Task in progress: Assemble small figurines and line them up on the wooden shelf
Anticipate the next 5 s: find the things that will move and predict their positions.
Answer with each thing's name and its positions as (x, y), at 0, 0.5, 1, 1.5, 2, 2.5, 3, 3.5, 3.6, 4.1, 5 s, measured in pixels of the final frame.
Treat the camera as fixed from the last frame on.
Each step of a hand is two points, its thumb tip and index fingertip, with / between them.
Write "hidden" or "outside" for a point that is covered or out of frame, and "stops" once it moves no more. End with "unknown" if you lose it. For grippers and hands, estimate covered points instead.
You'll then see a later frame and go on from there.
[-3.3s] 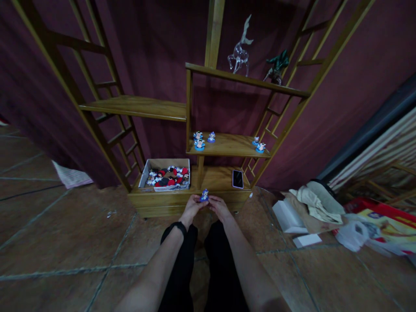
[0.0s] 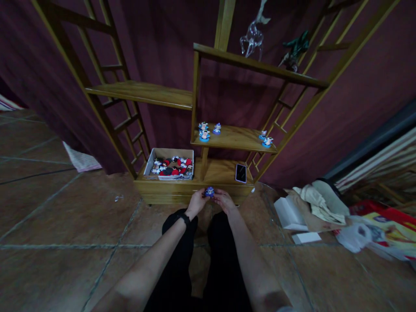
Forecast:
right hand: (213, 195)/(212, 192) (212, 192)/(213, 190) (213, 191)/(213, 190) (213, 191)/(214, 190) (212, 192)/(213, 190) (214, 190)/(215, 189) (214, 190)/(217, 190) (214, 191)/(215, 189) (214, 192)/(214, 189) (213, 192)/(214, 188) (217, 187)/(215, 190)

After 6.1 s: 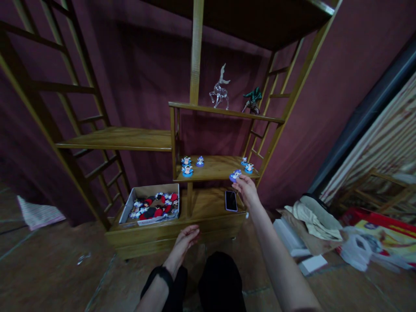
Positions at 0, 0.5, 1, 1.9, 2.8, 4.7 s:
small white figurine with purple base: (235, 176) (229, 167) (226, 169) (207, 168) (203, 170) hidden
right hand: (236, 179)/(239, 177) (228, 169)/(233, 166) (226, 172)/(227, 171) (206, 171)/(207, 171) (203, 173)/(203, 172) unknown

